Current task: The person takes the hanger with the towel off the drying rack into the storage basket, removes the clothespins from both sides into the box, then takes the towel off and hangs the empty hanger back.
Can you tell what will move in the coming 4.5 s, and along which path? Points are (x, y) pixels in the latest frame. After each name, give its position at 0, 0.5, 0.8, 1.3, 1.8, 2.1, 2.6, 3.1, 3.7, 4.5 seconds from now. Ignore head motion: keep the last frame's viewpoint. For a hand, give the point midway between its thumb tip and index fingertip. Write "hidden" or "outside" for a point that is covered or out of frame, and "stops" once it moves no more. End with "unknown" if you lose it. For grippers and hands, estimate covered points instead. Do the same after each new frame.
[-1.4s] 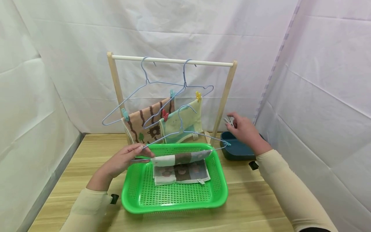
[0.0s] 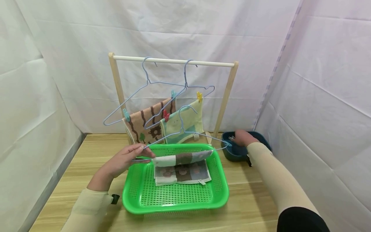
right hand: (236, 142) (235, 144) (236, 145) (237, 146) (238, 146) (236, 140) (234, 131) (225, 127) (189, 155) (181, 158)

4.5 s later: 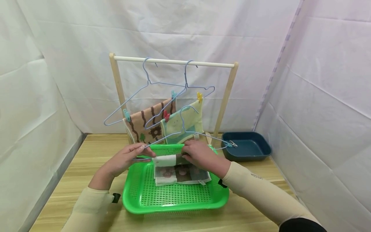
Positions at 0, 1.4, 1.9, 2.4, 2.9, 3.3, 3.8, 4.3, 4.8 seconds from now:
white, brown and grey checked towel: (182, 169) (183, 166) (182, 159) (186, 158) (186, 154) (189, 152) (190, 154) (191, 161) (188, 171)
right hand: (182, 158) (186, 148) (187, 142) (190, 135) (194, 129) (199, 125) (203, 124) (201, 133) (192, 149)

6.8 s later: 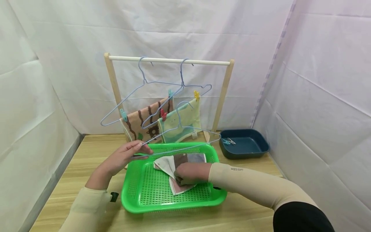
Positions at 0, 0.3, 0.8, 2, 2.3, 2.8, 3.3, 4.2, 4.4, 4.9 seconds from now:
light blue wire hanger: (181, 127) (180, 121) (178, 109) (191, 80) (198, 76) (209, 76) (211, 85) stops
left hand: (144, 148) (145, 144) (145, 136) (161, 107) (169, 103) (180, 101) (185, 107) (188, 111) (187, 111) (183, 115)
right hand: (181, 185) (180, 184) (184, 176) (206, 162) (206, 163) (205, 164) (205, 164) (206, 165) (207, 163) (214, 154)

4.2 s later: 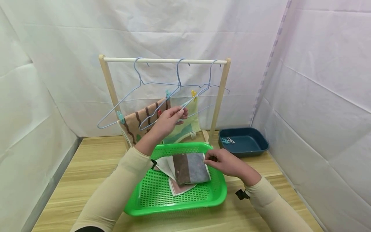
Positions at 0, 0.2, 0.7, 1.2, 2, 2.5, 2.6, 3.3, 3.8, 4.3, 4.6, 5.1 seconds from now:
blue wire hanger: (180, 86) (180, 86) (180, 86) (180, 86) (180, 86) (180, 86) (180, 86) (179, 86) (178, 84) (173, 78) (169, 77) (159, 75)
pale green and teal towel: (183, 126) (183, 126) (183, 126) (183, 126) (183, 126) (183, 126) (183, 126) (174, 120) (174, 121) (169, 117) (167, 118) (160, 121)
red clothespin: (159, 114) (159, 114) (159, 114) (159, 114) (159, 114) (159, 114) (159, 114) (159, 114) (158, 113) (152, 111) (147, 110) (136, 111)
yellow clothespin: (194, 95) (194, 95) (194, 95) (194, 95) (194, 95) (194, 95) (194, 95) (193, 96) (193, 96) (190, 92) (188, 91) (182, 90)
left hand: (185, 111) (185, 111) (180, 115) (171, 123) (147, 115) (152, 116) (152, 115) (150, 112) (149, 110) (140, 107) (134, 107) (121, 108)
right hand: (205, 165) (206, 163) (213, 154) stops

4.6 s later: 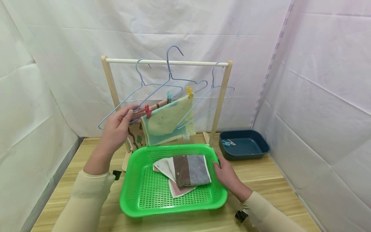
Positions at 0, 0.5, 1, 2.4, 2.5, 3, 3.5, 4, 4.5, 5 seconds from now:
blue wire hanger: (171, 79) (161, 77) (152, 80) (156, 104) (159, 106) (167, 115) (170, 124) (172, 131) (175, 134) (174, 134)
pale green and teal towel: (169, 121) (161, 124) (155, 131) (156, 159) (159, 161) (164, 163) (166, 166) (169, 167) stops
red clothespin: (148, 111) (137, 112) (126, 116) (122, 137) (125, 138) (134, 143) (137, 149) (142, 153) (145, 156) (145, 156)
yellow clothespin: (190, 92) (184, 92) (180, 96) (190, 130) (192, 132) (197, 140) (197, 149) (198, 153) stops
left hand: (136, 108) (123, 109) (108, 114) (102, 131) (105, 132) (118, 136) (124, 142) (129, 148) (132, 151) (132, 151)
right hand: (215, 156) (215, 156) (215, 156) (215, 156) (215, 156) (215, 156) (214, 157) (215, 156) (216, 156) (225, 162)

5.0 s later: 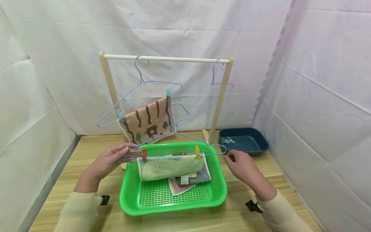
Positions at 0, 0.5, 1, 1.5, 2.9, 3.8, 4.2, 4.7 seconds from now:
right hand: (225, 160) (210, 158) (196, 156) (196, 152) (196, 158) (198, 156) (199, 154) (201, 151)

